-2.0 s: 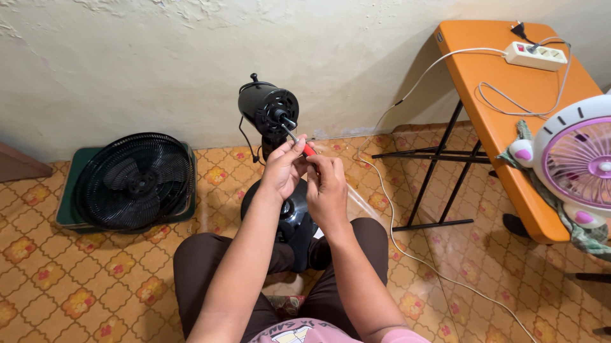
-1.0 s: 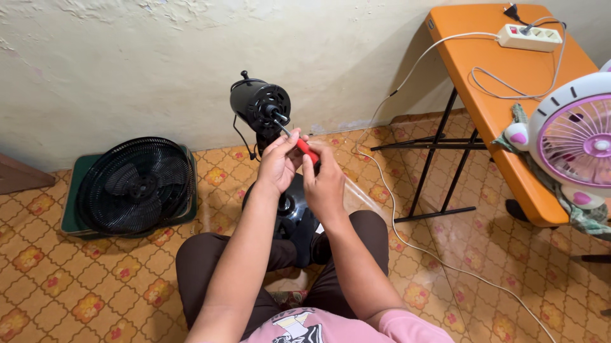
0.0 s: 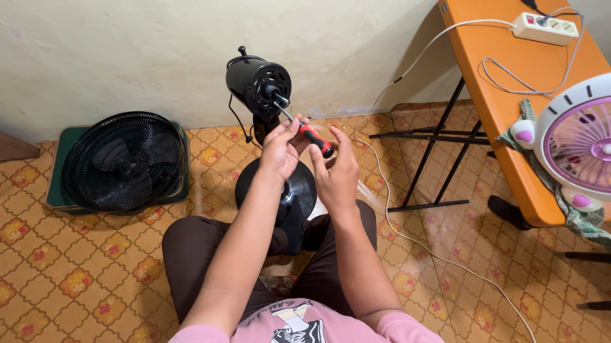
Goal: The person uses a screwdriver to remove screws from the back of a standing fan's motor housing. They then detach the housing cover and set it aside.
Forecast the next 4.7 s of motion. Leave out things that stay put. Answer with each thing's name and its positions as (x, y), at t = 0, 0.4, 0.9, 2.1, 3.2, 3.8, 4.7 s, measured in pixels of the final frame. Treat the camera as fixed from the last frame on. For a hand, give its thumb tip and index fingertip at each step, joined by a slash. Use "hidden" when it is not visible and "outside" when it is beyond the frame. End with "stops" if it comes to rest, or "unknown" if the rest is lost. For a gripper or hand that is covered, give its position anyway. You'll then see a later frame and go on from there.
red and black screwdriver: (305, 131) (300, 133) (299, 131) (299, 130) (298, 138) stops
left hand: (292, 121)/(298, 119) (284, 121)/(290, 120) (278, 117)/(286, 116) (266, 108)/(274, 107) stops
right hand: (315, 149)/(332, 132) (311, 155)/(315, 140) (305, 144)/(309, 131) (305, 142)/(306, 129) (302, 151)/(306, 136) stops

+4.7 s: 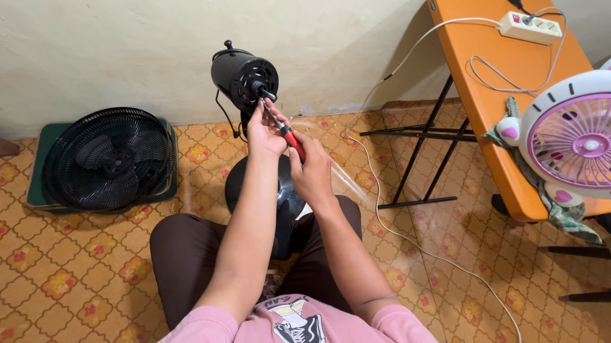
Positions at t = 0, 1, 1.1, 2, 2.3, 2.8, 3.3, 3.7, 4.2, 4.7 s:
black standing fan: (248, 107) (248, 107) (248, 107) (248, 107) (248, 107) (248, 107) (263, 106) stops
left hand: (258, 100)/(266, 101) (257, 100)/(264, 100) (257, 100)/(265, 99) (260, 101)/(270, 105) (260, 105)/(272, 112) (259, 113)/(257, 108) (263, 103)/(263, 105) stops
right hand: (291, 149)/(295, 132) (291, 140)/(295, 130) (290, 142)/(294, 129) (296, 135)/(300, 123) stops

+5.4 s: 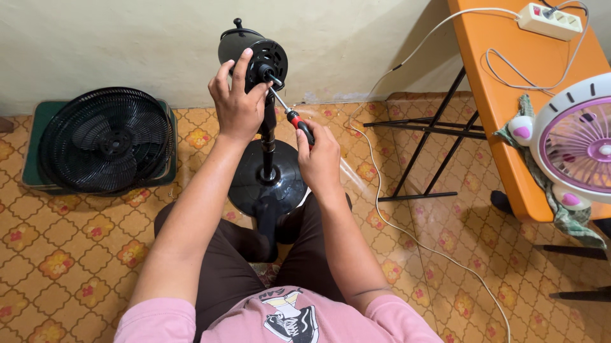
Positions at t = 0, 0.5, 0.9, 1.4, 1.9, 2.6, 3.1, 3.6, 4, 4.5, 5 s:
left hand: (268, 87)/(268, 86) (268, 89)/(267, 86) (268, 87)/(267, 87) (268, 87)/(267, 88) (270, 104)/(271, 84) (266, 88)/(275, 92) (267, 85)/(274, 88) (267, 86)/(273, 88) (271, 83)/(278, 86) (269, 86)/(276, 86) (270, 90)/(277, 88)

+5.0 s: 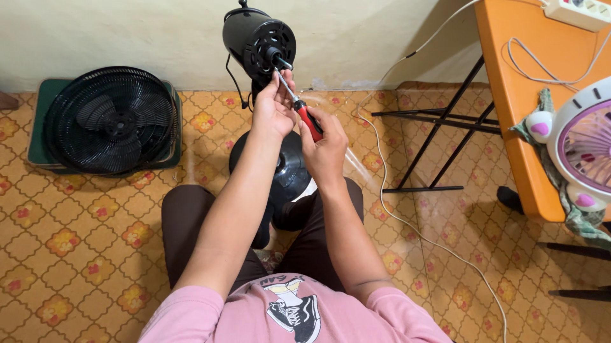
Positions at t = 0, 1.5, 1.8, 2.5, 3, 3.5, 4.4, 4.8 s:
right hand: (301, 122)/(310, 109) (302, 122)/(311, 114) (301, 121)/(306, 106) (304, 122)/(312, 107) (302, 124)/(315, 110) (303, 126)/(305, 111) (292, 131)/(295, 114) (289, 135)/(291, 116)

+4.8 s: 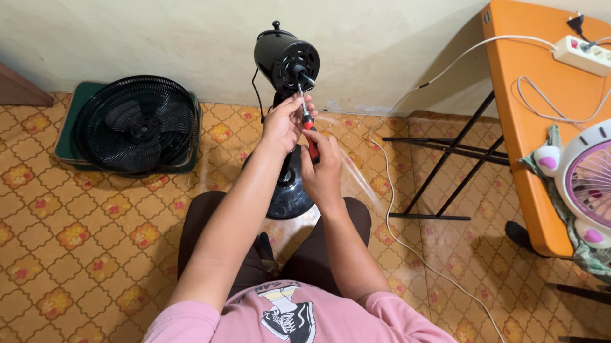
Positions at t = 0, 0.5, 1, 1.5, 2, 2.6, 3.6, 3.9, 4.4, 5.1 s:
red and black screwdriver: (307, 121) (309, 123) (308, 122) (308, 123) (306, 128) (306, 129) (310, 130) (316, 139) (344, 159) (359, 169)
left hand: (297, 98)/(304, 94) (293, 86)/(302, 86) (290, 88)/(299, 87) (290, 87)/(299, 87) (292, 90)/(300, 90) (292, 89)/(299, 89) (292, 97)/(301, 98) (295, 106)/(304, 106) (321, 132)/(320, 121) (334, 142)/(339, 136)
right hand: (303, 148)/(306, 131) (309, 147)/(318, 124) (307, 148)/(315, 126) (309, 147)/(316, 127) (304, 156)/(313, 134) (304, 156)/(306, 136) (311, 151)/(313, 136) (317, 160)/(329, 139) (350, 176)/(361, 159) (367, 186)/(377, 172)

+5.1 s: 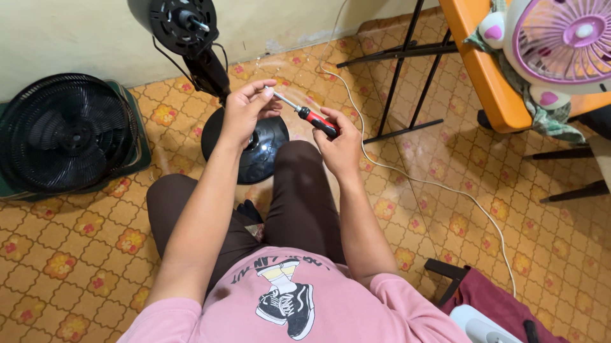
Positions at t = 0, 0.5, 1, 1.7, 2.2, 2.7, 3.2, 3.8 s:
red and black screwdriver: (305, 112) (312, 115) (306, 115) (306, 104) (352, 105) (367, 110) (358, 112) (335, 99)
left hand: (269, 90)/(274, 82) (276, 96)/(282, 85) (271, 95)/(277, 85) (248, 96)/(250, 91) (220, 74)/(182, 56) (207, 60)/(172, 44) (211, 62)/(174, 44) (214, 64)/(174, 55)
right hand: (317, 129)/(323, 109) (324, 130)/(331, 111) (307, 126)/(315, 109) (305, 118)/(305, 94) (346, 117)/(352, 98) (359, 120)/(367, 102) (351, 121)/(358, 103) (330, 108)/(335, 88)

